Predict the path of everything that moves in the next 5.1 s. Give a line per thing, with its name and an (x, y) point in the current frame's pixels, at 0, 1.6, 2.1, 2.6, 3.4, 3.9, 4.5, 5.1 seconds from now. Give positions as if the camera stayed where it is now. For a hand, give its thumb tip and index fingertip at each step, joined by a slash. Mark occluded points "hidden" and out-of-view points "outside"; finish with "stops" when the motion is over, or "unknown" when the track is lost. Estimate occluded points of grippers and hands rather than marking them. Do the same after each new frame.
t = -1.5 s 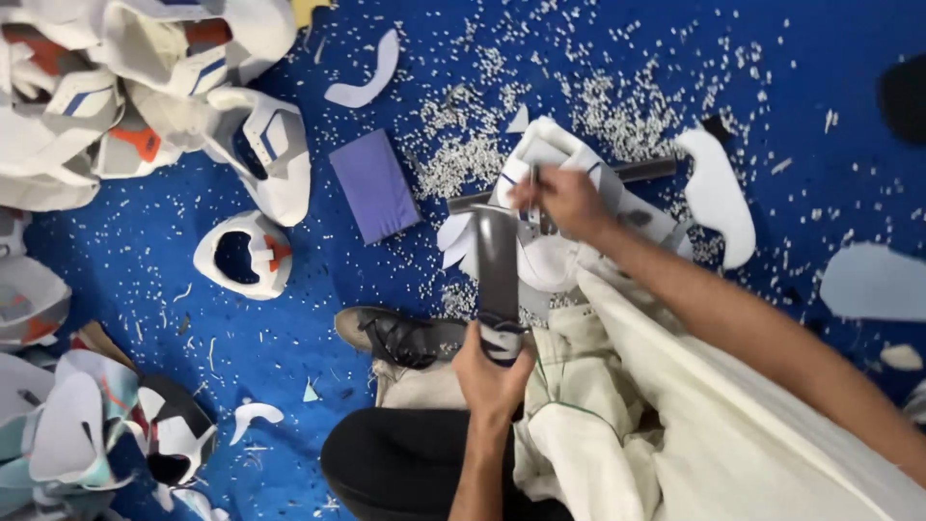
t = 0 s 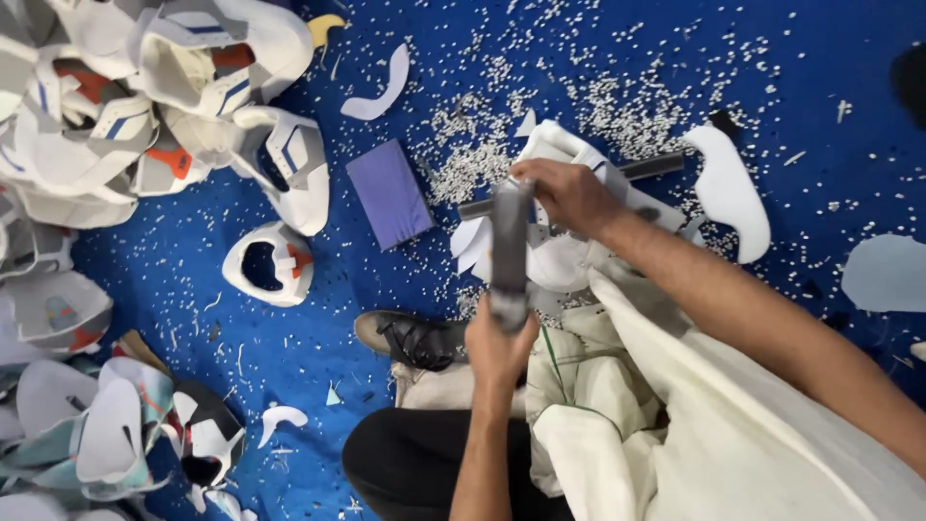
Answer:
metal bar mallet with wrapped handle: (509, 258) hidden hidden (475, 437) (459, 349) stops
small metal hole punch: (521, 181) (906, 355) hidden hidden (767, 190) (605, 204) hidden hidden
white shoe upper with blue stripes and orange heel: hidden outside outside (838, 296) (396, 197) (385, 217) stops
white curved fabric piece: (729, 191) (729, 191) (729, 191) (729, 191) (729, 191) (542, 188) (579, 276) (645, 304)
right hand: (528, 173)/(521, 168) (887, 350)/(861, 341) outside (779, 311)/(774, 283) (740, 193)/(751, 175) (584, 227)/(591, 194) (784, 292)/(781, 279) (792, 297)/(790, 281)

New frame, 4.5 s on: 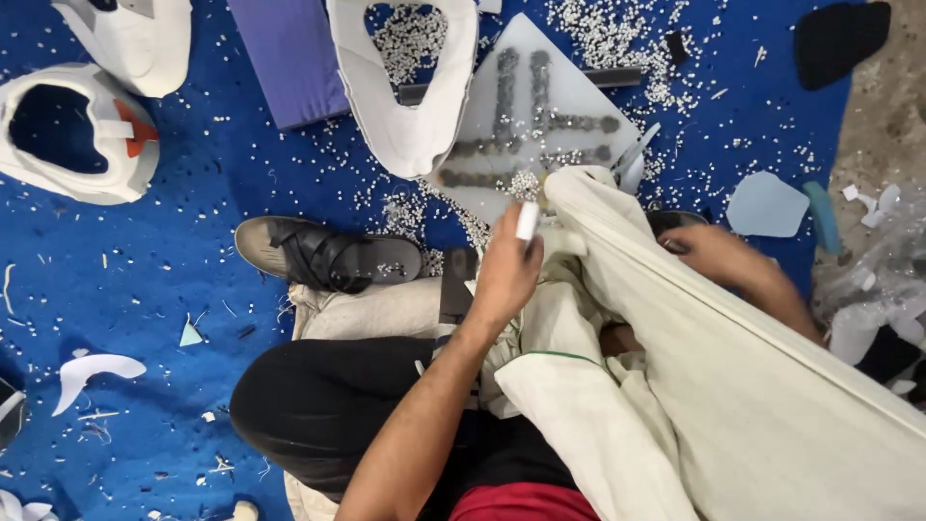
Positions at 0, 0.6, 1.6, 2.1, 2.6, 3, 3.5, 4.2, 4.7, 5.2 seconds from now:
small metal hole punch: hidden hidden hidden hidden hidden hidden hidden hidden (657, 169) (629, 91)
white curved fabric piece: (528, 221) (551, 257) (562, 245) (566, 239) (569, 245) (579, 255) hidden hidden hidden hidden
translucent square cutting board: (530, 127) (530, 127) (530, 127) (530, 127) (530, 127) (530, 127) (530, 127) (530, 127) (530, 127) (545, 96)
left hand: (538, 240)/(528, 202) (585, 288)/(588, 280) (590, 271)/(571, 268) (582, 250)/(566, 237) (569, 258)/(562, 248) (586, 263)/(582, 250) (584, 263)/(585, 255) (566, 280)/(565, 255) (540, 278)/(530, 259) (492, 132)/(435, 99)
right hand: (670, 249)/(665, 238) (669, 253)/(666, 240) (697, 256)/(698, 237) (689, 272)/(691, 251) (674, 270)/(679, 248) (643, 236)/(653, 208) (648, 234)/(661, 206) (635, 248)/(646, 221) (638, 183)/(643, 174) (596, 106)/(612, 79)

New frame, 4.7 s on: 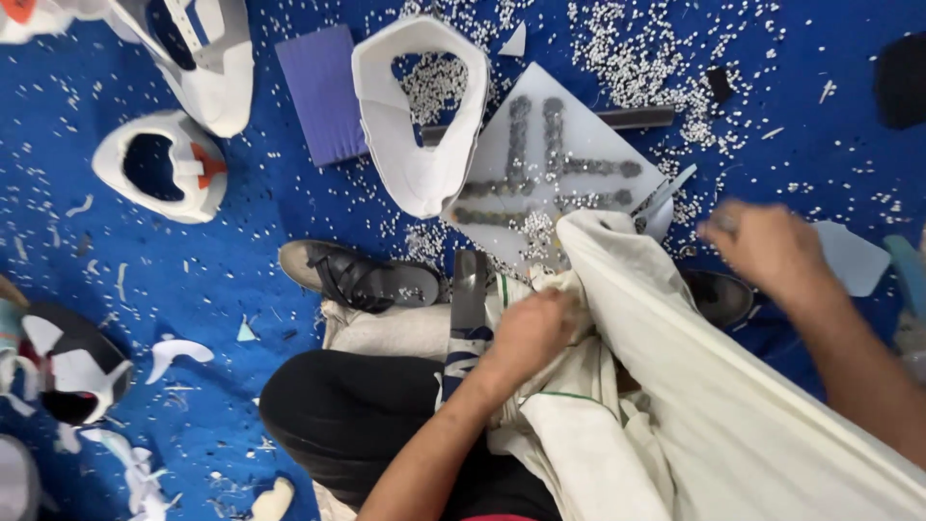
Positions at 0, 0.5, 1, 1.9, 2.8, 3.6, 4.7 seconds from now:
small metal hole punch: (722, 220) (693, 136) (695, 143) (717, 132) hidden (656, 106) hidden
white shoe upper with blue stripes and orange heel: (420, 113) (420, 113) (420, 113) (535, 77) (568, 109) (565, 120) (553, 120)
translucent square cutting board: (547, 171) (588, 148) (596, 140) (669, 119) stops
left hand: (573, 324)/(566, 304) (536, 180)/(483, 150) (523, 165)/(486, 130) (492, 177)/(516, 147) (538, 201)/(558, 176) (542, 230)/(570, 179) (554, 236)/(561, 198)
right hand: (696, 234)/(707, 223) (655, 152)/(675, 123) (651, 166)/(678, 148) (711, 112)/(666, 110) (614, 175)/(578, 146) (638, 121)/(630, 93) (605, 171)/(593, 146)

